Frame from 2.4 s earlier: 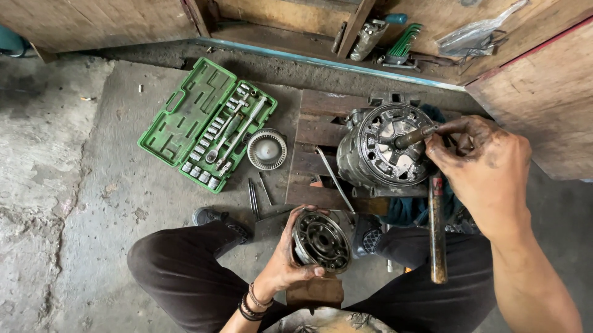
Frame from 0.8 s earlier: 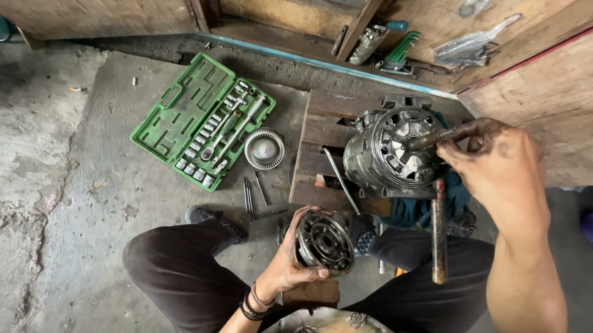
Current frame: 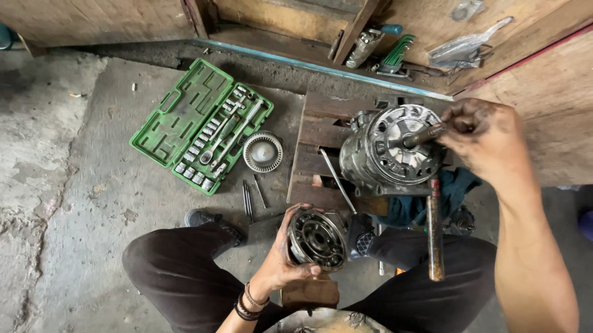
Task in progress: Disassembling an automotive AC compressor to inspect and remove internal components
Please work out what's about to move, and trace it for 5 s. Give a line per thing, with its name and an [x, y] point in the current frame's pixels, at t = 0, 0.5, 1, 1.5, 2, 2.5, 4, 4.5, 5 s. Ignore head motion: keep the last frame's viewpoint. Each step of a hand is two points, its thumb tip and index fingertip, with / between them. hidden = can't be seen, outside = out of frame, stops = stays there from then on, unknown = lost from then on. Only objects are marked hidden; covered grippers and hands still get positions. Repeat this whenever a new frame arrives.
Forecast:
round metal compressor end cover: [317, 240] [318, 237] [318, 237] [314, 228] [309, 142] [329, 111] [464, 179] [408, 158] [425, 161]
round valve plate with dark gasket: [405, 143] [399, 137] [401, 131] [474, 104] [528, 151] [513, 183] [530, 227] [509, 226] [496, 218]
left hand: [320, 272]/[311, 207] [320, 268]/[309, 205] [319, 267]/[306, 202] [317, 258]/[301, 189] [318, 165]/[281, 99] [317, 141]/[301, 79] [465, 169]/[473, 146] [425, 142]/[417, 122] [438, 170]/[440, 137]
right hand: [445, 127]/[443, 121] [441, 131]/[436, 114] [430, 127]/[422, 116] [498, 105]/[470, 85] [549, 156]/[526, 145] [530, 187]/[513, 172] [541, 227]/[521, 217] [522, 226]/[509, 223] [513, 216]/[502, 217]

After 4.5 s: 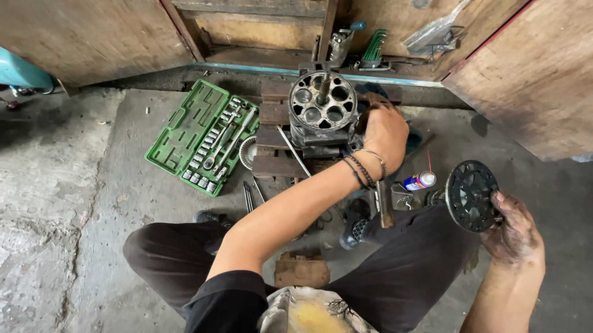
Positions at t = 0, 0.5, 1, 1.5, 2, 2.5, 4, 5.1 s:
round metal compressor end cover: [361, 137] [371, 136] stops
round valve plate with dark gasket: [473, 195] [458, 188] [451, 194] [440, 200] [433, 204] [427, 204] [353, 145] [346, 130]
left hand: [390, 126]/[382, 109] [403, 150]/[399, 118] [354, 133]/[350, 96] [360, 146]/[357, 124] [335, 146]/[317, 116] [338, 149]/[320, 115] [319, 165]/[320, 165] [313, 156]/[315, 155]
right hand: [498, 198]/[486, 198] [485, 189]/[476, 192] [476, 194]/[464, 194] [464, 198]/[455, 202] [456, 202]/[444, 198] [448, 202]/[440, 209] [396, 142]/[394, 148] [381, 145]/[381, 145]

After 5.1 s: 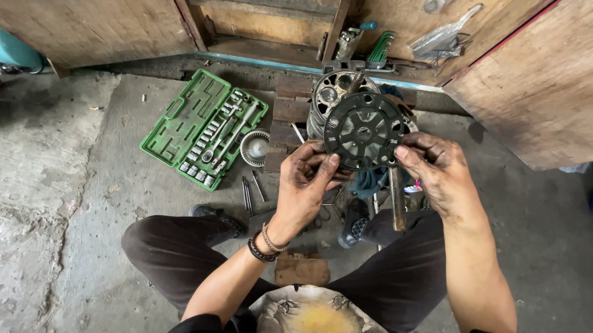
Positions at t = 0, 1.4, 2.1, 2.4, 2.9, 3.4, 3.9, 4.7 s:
round valve plate with dark gasket: [364, 130] [365, 136] [366, 123] [362, 89] [361, 81] [363, 74] [354, 93] [362, 106]
left hand: [330, 156]/[331, 155] [352, 171]/[340, 146] [352, 158]/[337, 122] [353, 130]/[327, 96] [354, 123]/[324, 105] [357, 112]/[324, 54] [352, 129]/[319, 84] [341, 133]/[321, 95]
right hand: [399, 147]/[398, 148] [395, 155]/[395, 169] [392, 138]/[394, 149] [391, 107]/[392, 121] [391, 95]/[396, 116] [395, 87]/[404, 107] [379, 101]/[393, 125] [399, 123]/[406, 117]

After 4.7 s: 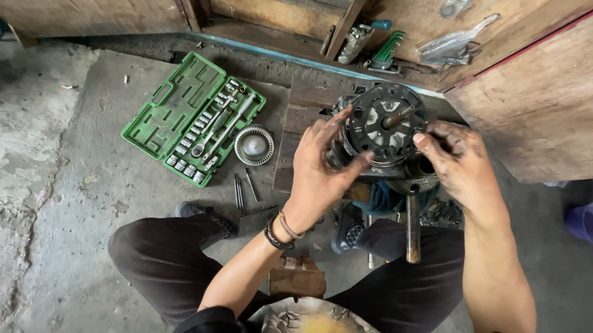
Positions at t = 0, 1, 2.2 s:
left hand: [368, 156]/[350, 112] [360, 126]/[350, 100] [351, 132]/[347, 100]
right hand: [421, 142]/[426, 134] [412, 131]/[412, 140] [405, 131]/[413, 143]

